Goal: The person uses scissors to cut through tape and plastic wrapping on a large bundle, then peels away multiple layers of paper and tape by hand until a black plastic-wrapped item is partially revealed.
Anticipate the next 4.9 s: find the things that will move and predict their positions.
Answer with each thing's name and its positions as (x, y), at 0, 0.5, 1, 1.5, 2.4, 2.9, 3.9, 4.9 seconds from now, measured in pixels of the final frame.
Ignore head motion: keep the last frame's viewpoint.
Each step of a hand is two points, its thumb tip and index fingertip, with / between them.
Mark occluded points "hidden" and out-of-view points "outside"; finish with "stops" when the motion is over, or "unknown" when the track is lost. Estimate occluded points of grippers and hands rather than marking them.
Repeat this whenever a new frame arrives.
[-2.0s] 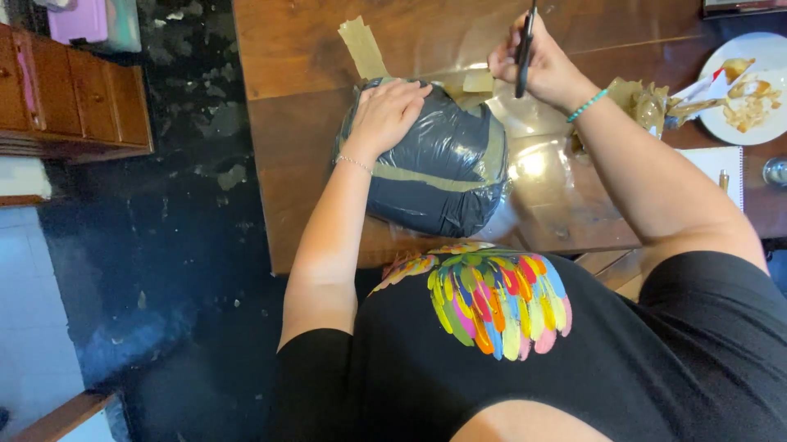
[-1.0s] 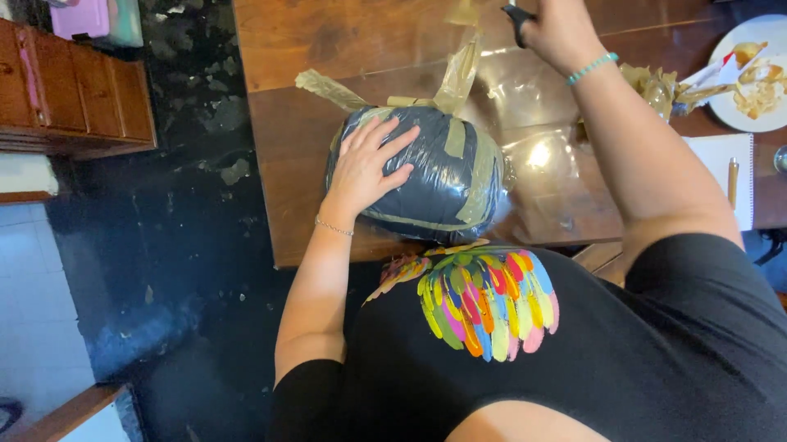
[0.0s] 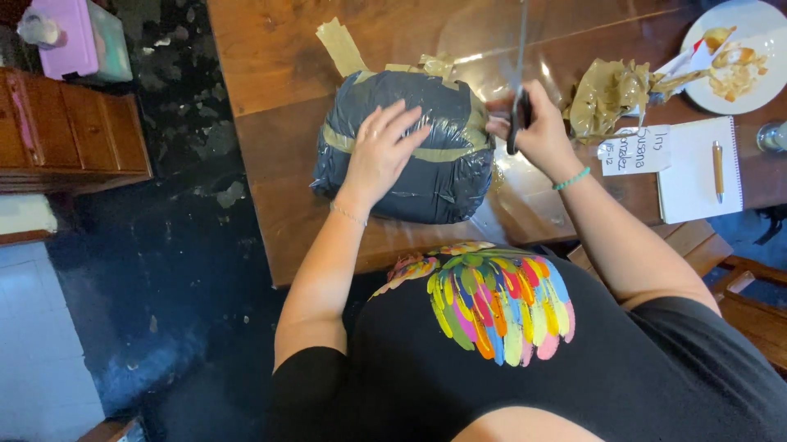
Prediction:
black plastic-wrapped bundle: (406, 147) (402, 141) (406, 133) (404, 135) (403, 136) (409, 130) (407, 128) (415, 124)
black-handled scissors: (518, 92) (468, 121) (481, 93) (511, 138) (424, 54) (439, 44) (430, 126) (617, 69)
strip of brown packing tape: (421, 153) (421, 153) (418, 124) (416, 125) (354, 112) (306, 99) hidden hidden
left hand: (415, 141)/(429, 128) (415, 157)/(408, 131) (417, 138)/(407, 121) (414, 133)/(407, 123) (408, 128)/(410, 129) (307, 115)/(298, 85) (413, 119)/(380, 92) (454, 116)/(449, 99)
right hand: (481, 127)/(505, 100) (448, 156)/(484, 119) (448, 138)/(489, 94) (490, 183)/(481, 123) (422, 113)/(451, 66) (432, 104)/(463, 60) (415, 133)/(432, 114) (612, 98)/(641, 70)

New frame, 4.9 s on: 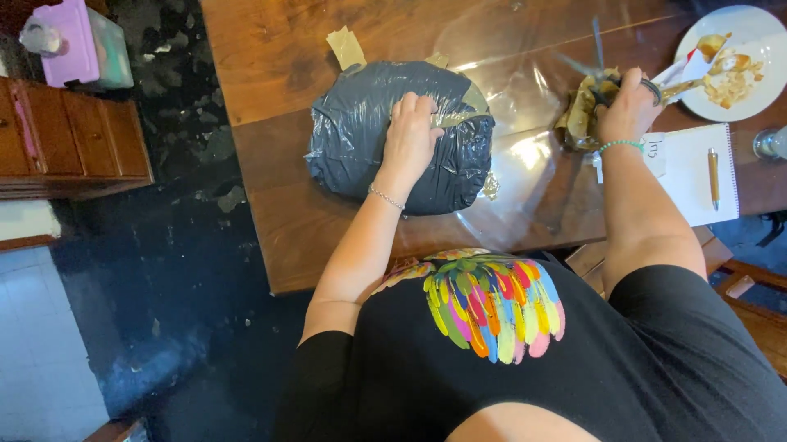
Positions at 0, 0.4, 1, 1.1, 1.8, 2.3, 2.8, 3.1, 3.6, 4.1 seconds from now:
black-handled scissors: (605, 81) (607, 79) (574, 72) (530, 77) (396, 72) (391, 67) (389, 100) (395, 116) (405, 120) (456, 94)
left hand: (439, 130)/(434, 115) (432, 117)/(428, 113) (423, 113)/(428, 116) (423, 109)/(425, 114) (432, 140)/(410, 99) (433, 143)/(413, 90) (434, 142)/(414, 90) (433, 146)/(413, 96) (431, 144)/(413, 89) (429, 141)/(410, 87)
right hand: (601, 110)/(628, 83) (605, 119)/(624, 88) (560, 123)/(582, 83) (514, 123)/(536, 90) (441, 93)/(426, 72) (439, 84)/(423, 66) (431, 104)/(408, 81) (435, 110)/(413, 91) (444, 103)/(425, 91) (486, 109)/(466, 84)

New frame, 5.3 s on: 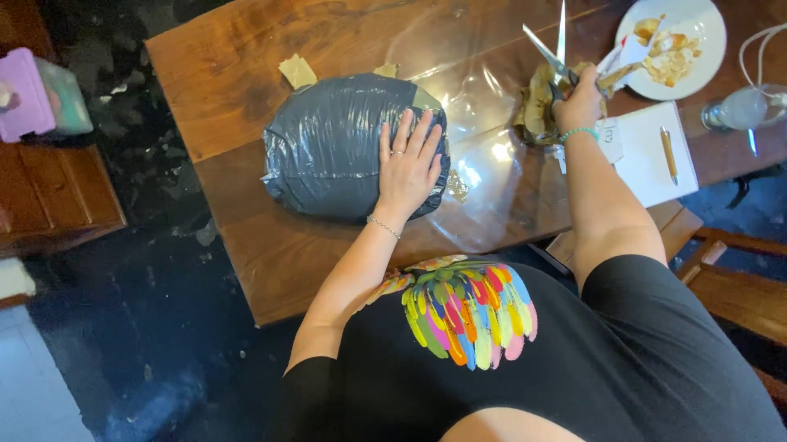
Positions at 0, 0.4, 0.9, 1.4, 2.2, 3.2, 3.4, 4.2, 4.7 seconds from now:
black-handled scissors: (562, 70) (563, 69) (571, 67) (595, 65) (438, 135) (443, 112) (446, 131) (420, 110) (419, 89)
crumpled wad of brown tape: (548, 102) (549, 103) (552, 102) (551, 137) stops
left hand: (438, 151)/(441, 126) (429, 151)/(432, 148) (415, 144)/(420, 145) (413, 180)/(418, 180) (417, 171)/(423, 181) (410, 167)/(422, 178) (412, 166)/(425, 172) (425, 162)/(431, 158) (419, 139)/(399, 118)
right hand: (569, 105)/(578, 84) (557, 110)/(580, 83) (563, 106)/(583, 87) (577, 107)/(603, 86) (436, 137)/(454, 127) (445, 137)/(458, 114) (441, 143)/(456, 121) (413, 132)/(437, 102) (421, 122)/(429, 87)

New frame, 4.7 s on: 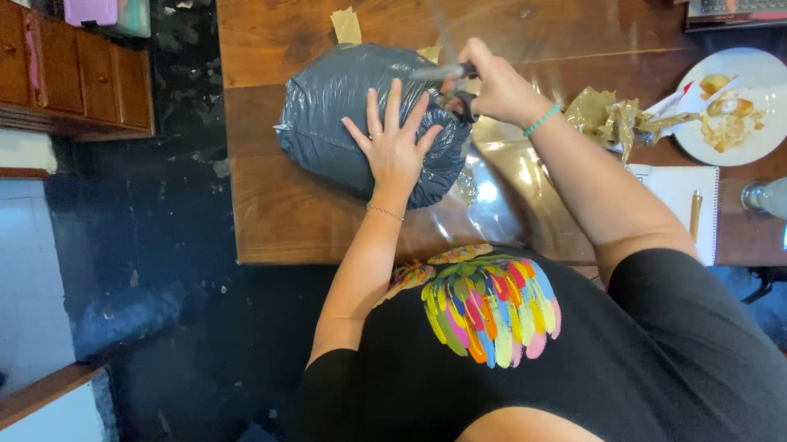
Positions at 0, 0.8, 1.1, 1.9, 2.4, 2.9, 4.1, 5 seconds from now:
black-handled scissors: (455, 71) (418, 94) (417, 93) (427, 78) (434, 122) (432, 123) (438, 127) (429, 137)
left hand: (441, 124)/(428, 96) (442, 128)/(428, 108) (443, 128)/(428, 108) (445, 128)/(430, 98) (441, 130)/(430, 97) (437, 132)/(427, 98) (436, 144)/(426, 96) (438, 132)/(430, 112)
right hand: (448, 107)/(466, 72) (461, 107)/(435, 82) (463, 107)/(436, 82) (467, 107)/(438, 78) (450, 99)/(440, 97) (447, 91)/(439, 92) (452, 95)/(439, 98) (432, 99)/(429, 107)

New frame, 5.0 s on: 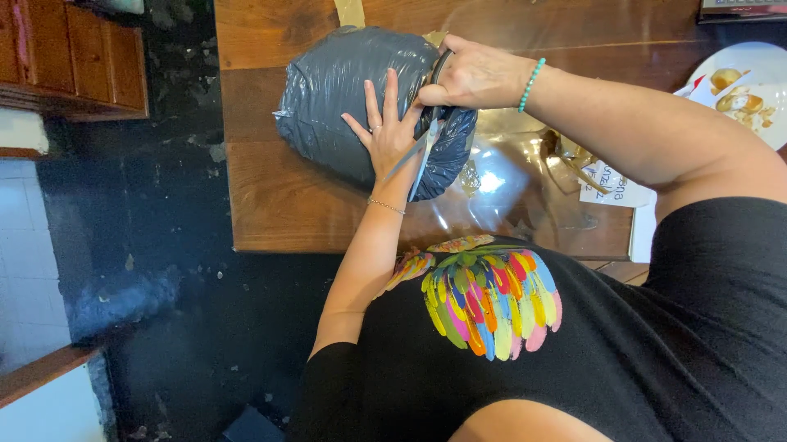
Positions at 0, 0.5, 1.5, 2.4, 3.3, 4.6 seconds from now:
black-handled scissors: (434, 125) (510, 30) (456, 173) (521, 97) (501, 87) (501, 87)
left hand: (444, 120)/(435, 98) (443, 117)/(430, 85) (479, 176)/(481, 147) (470, 126)/(473, 96) (447, 117)/(456, 119) (449, 126)/(454, 124)
right hand: (438, 84)/(435, 93) (485, 59)/(507, 24) (481, 212)/(473, 157) (509, 121)/(533, 106) (465, 100)/(482, 100) (475, 93)/(489, 94)

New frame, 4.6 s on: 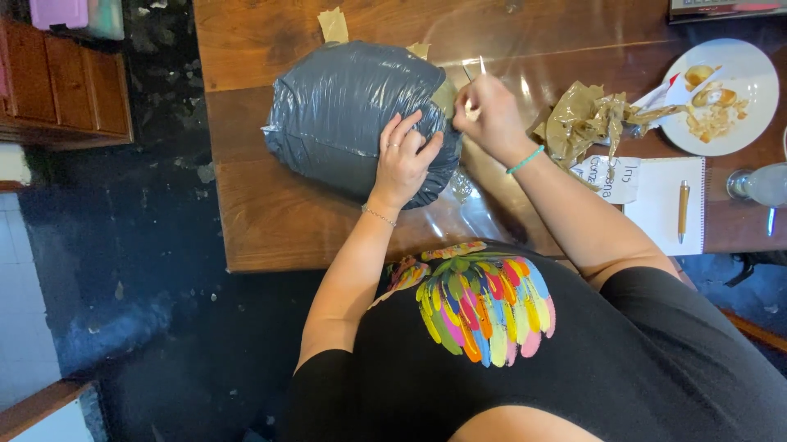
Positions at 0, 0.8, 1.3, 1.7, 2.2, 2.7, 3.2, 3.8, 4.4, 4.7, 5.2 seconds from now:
black plastic-wrapped bundle: (363, 124) (355, 157) (355, 156) (359, 161) (356, 173) (352, 177) (354, 172) (353, 172) (349, 174) (351, 176) (358, 183)
left hand: (434, 139)/(439, 137) (404, 132)/(408, 117) (404, 155)/(411, 144) (406, 168)/(411, 154) (396, 192)/(400, 175) (394, 178)/(393, 148) (397, 147)/(375, 122) (396, 144)/(378, 118) (391, 153)/(377, 126) (340, 122)/(315, 112) (366, 159)/(342, 135)
right hand: (457, 106)/(471, 106) (425, 195)/(429, 144) (410, 129)/(405, 108) (384, 99)/(404, 98) (390, 88)/(422, 89) (385, 91)/(393, 94) (369, 101)/(381, 95) (341, 66)/(347, 52) (337, 85)/(349, 88) (305, 91)/(329, 96) (336, 94)/(334, 85)

